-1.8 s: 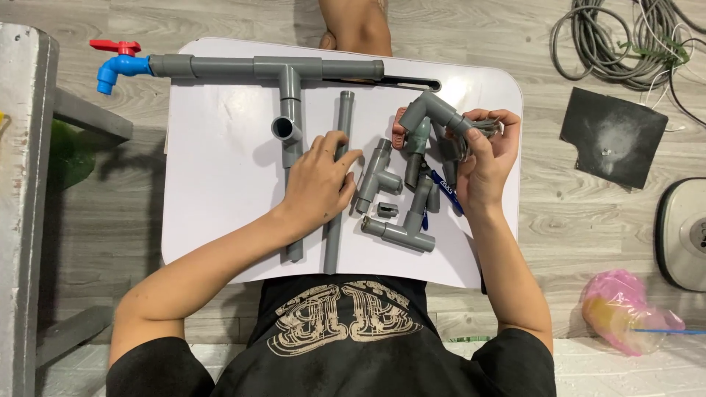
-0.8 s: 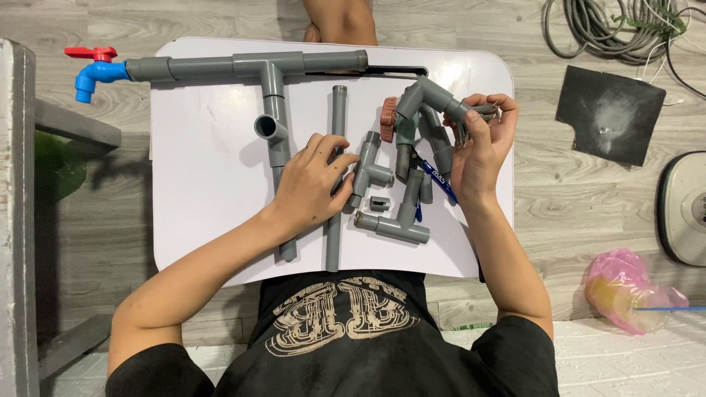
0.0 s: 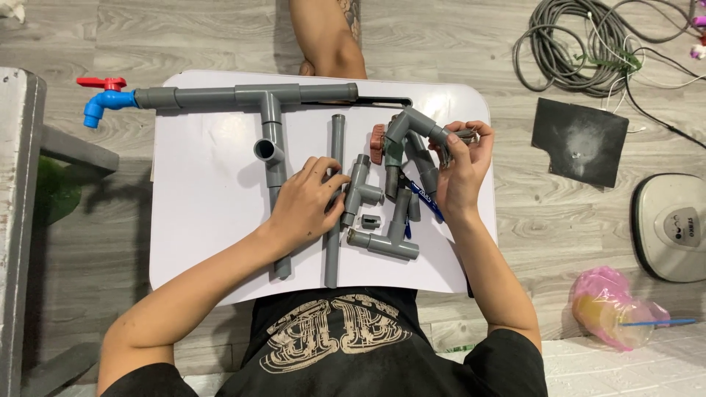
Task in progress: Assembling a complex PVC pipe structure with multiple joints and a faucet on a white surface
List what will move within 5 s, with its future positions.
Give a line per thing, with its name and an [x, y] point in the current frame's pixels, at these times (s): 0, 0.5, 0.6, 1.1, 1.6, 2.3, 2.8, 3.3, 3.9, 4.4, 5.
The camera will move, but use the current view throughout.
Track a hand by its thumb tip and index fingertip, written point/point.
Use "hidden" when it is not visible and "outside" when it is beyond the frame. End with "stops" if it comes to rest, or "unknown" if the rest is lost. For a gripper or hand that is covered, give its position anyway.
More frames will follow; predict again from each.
long straight gray PVC pipe: [334, 201] [314, 200] [307, 200] [299, 201] [319, 201] [337, 201] [310, 202] [308, 202] [341, 201] [300, 202] [314, 201]
left hand: [340, 191]/[345, 182] [332, 188]/[342, 180] [327, 189]/[344, 179] [322, 192]/[339, 177] [330, 191]/[346, 181] [337, 192]/[347, 184] [321, 183]/[340, 176] [338, 187]/[347, 180] [348, 193]/[351, 184] [348, 188]/[332, 174] [354, 192]/[343, 179]

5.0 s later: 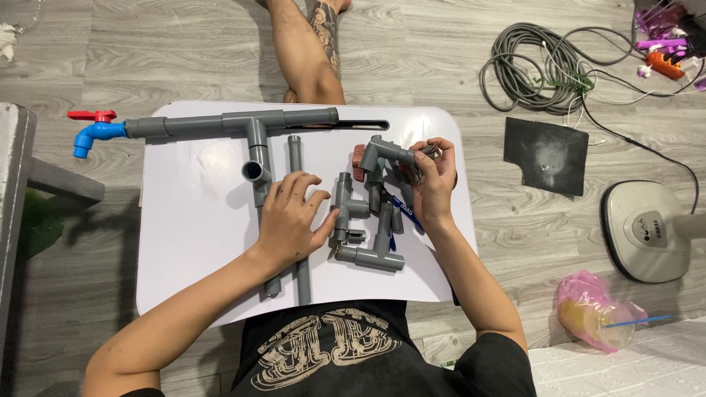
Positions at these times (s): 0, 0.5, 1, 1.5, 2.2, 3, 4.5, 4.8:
long straight gray PVC pipe: [299, 219] [327, 218] [289, 220] [297, 219] [317, 226] stops
gray PVC elbow with frayed end: [392, 150] [392, 151] [391, 150] [388, 151] [409, 154] [411, 157] [434, 136] [439, 133]
left hand: [337, 208]/[325, 197] [340, 213]/[337, 205] [335, 204]/[318, 201] [337, 210]/[329, 198] [262, 152]/[265, 172] [358, 52]/[356, 78] [390, 230]/[397, 218] [397, 238]/[403, 211]
right hand: [416, 150]/[431, 141] [417, 150]/[431, 141] [418, 150]/[431, 141] [416, 150]/[430, 141] [439, 154]/[452, 145] [443, 159]/[453, 154] [451, 147]/[466, 145] [457, 147]/[471, 147]

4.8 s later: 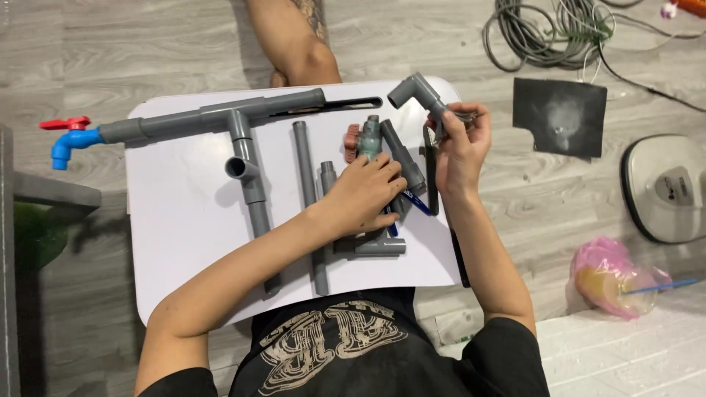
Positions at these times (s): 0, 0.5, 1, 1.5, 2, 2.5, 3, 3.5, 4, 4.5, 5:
gray PVC elbow with frayed end: [427, 96] [410, 94] [358, 135] [334, 161] [334, 162] [335, 152] [332, 157] [327, 164] [308, 184] [325, 214] [325, 235]
short gray PVC connector piece: hidden [392, 201] [291, 166] [278, 180] [273, 179] [279, 168] [270, 176] [270, 180] [258, 198] [278, 208] [287, 202]
left hand: [393, 213]/[397, 185] [391, 203]/[400, 181] [290, 168]/[289, 158] [291, 176]/[279, 174] [287, 176]/[282, 163] [271, 169]/[281, 151] [288, 179]/[278, 157] [290, 180]/[283, 155] [294, 182]/[290, 154] [314, 207]/[320, 187] [316, 210]/[318, 213]
right hand: [448, 109]/[463, 107] [433, 109]/[448, 105] [389, 155]/[396, 147] [358, 214]/[365, 179] [342, 220]/[350, 177] [350, 209]/[351, 170] [331, 213]/[339, 177] [327, 219]/[333, 182] [326, 241]/[324, 201] [352, 194]/[341, 174] [329, 233]/[317, 224]

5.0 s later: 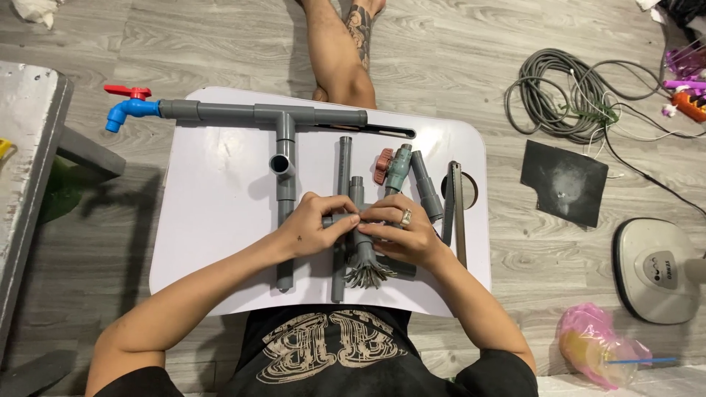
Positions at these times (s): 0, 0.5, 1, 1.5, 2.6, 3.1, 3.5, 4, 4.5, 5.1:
gray PVC pipe assembly with blue faucet: [285, 125] [285, 125] [285, 125] [285, 125] [290, 123] [289, 124] [288, 124] [291, 138] [292, 141] [296, 146]
gray PVC elbow with frayed end: [362, 240] [361, 244] [395, 215] [419, 182] [415, 188] [411, 186] [418, 180] [438, 170] [437, 176] [430, 181]
short gray PVC connector piece: [337, 202] [347, 199] [358, 195] [389, 159] [379, 160] [377, 160] [388, 155] [409, 150] [406, 156] [402, 162]
left hand: [356, 216]/[356, 220] [352, 216]/[350, 225] [316, 188]/[314, 177] [308, 156]/[296, 138] [303, 158]/[304, 160] [306, 159]/[304, 161] [305, 159]/[309, 158] [298, 186]/[307, 184] [296, 190]/[303, 193] [298, 193]/[305, 196]
right hand: [370, 239]/[359, 228] [367, 239]/[358, 235] [405, 229]/[396, 206] [406, 188]/[426, 176] [401, 186]/[419, 176] [400, 188]/[414, 178] [404, 185]/[424, 175] [428, 169]/[439, 160] [424, 170]/[432, 172] [418, 173]/[424, 179]

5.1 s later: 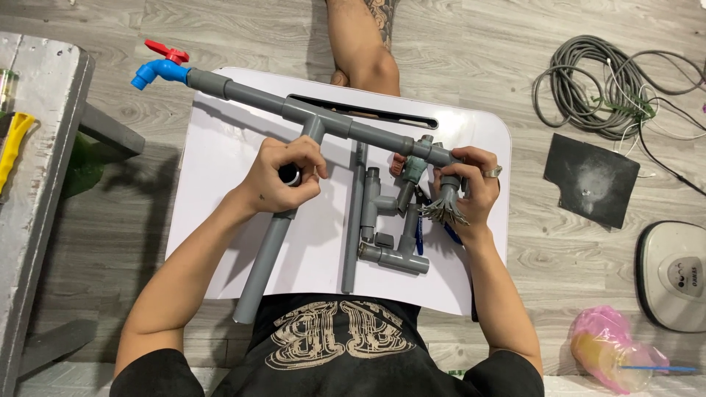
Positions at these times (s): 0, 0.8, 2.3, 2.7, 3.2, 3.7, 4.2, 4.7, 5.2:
gray PVC pipe assembly with blue faucet: [313, 129] [317, 136] [328, 151] [331, 155] [331, 159] [328, 159] [326, 162] [328, 163] [332, 159]
gray PVC elbow with frayed end: [450, 171] [455, 174] [467, 190] [462, 202] stops
short gray PVC connector piece: [421, 150] [425, 154] [439, 171] [435, 179] stops
left hand: [314, 177]/[321, 181] [327, 192]/[331, 205] [338, 213]/[340, 228] [338, 215]/[338, 229] [335, 213]/[337, 226] [333, 213]/[340, 224] [333, 215]/[338, 226] stops
right hand: [438, 162]/[444, 168] [442, 164]/[447, 171] [460, 165]/[428, 146] [442, 192]/[430, 166] [440, 193]/[426, 170] [449, 188]/[426, 168] stops

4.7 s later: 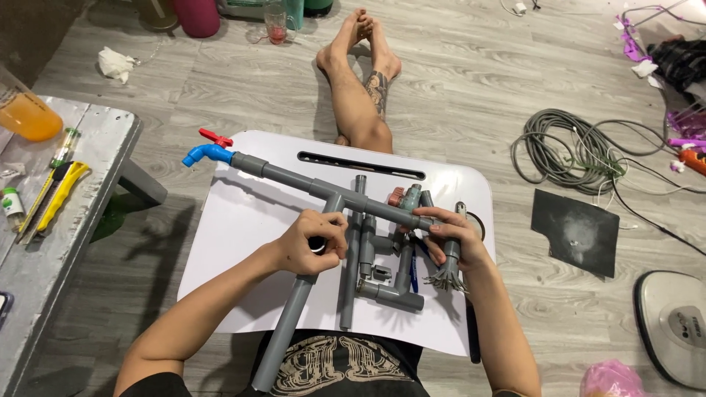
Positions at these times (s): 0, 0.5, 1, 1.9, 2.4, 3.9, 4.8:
left hand: [339, 249]/[340, 259] [340, 248]/[338, 259] [341, 250]/[340, 260] [336, 256]/[334, 267] [338, 260]/[333, 271] [341, 265]/[333, 278] [340, 267]/[334, 279]
right hand: [436, 227]/[417, 208] [436, 228]/[416, 208] [435, 234]/[417, 213] [435, 232]/[412, 208] [433, 236]/[415, 214] [440, 233]/[413, 213] [422, 229]/[412, 222]

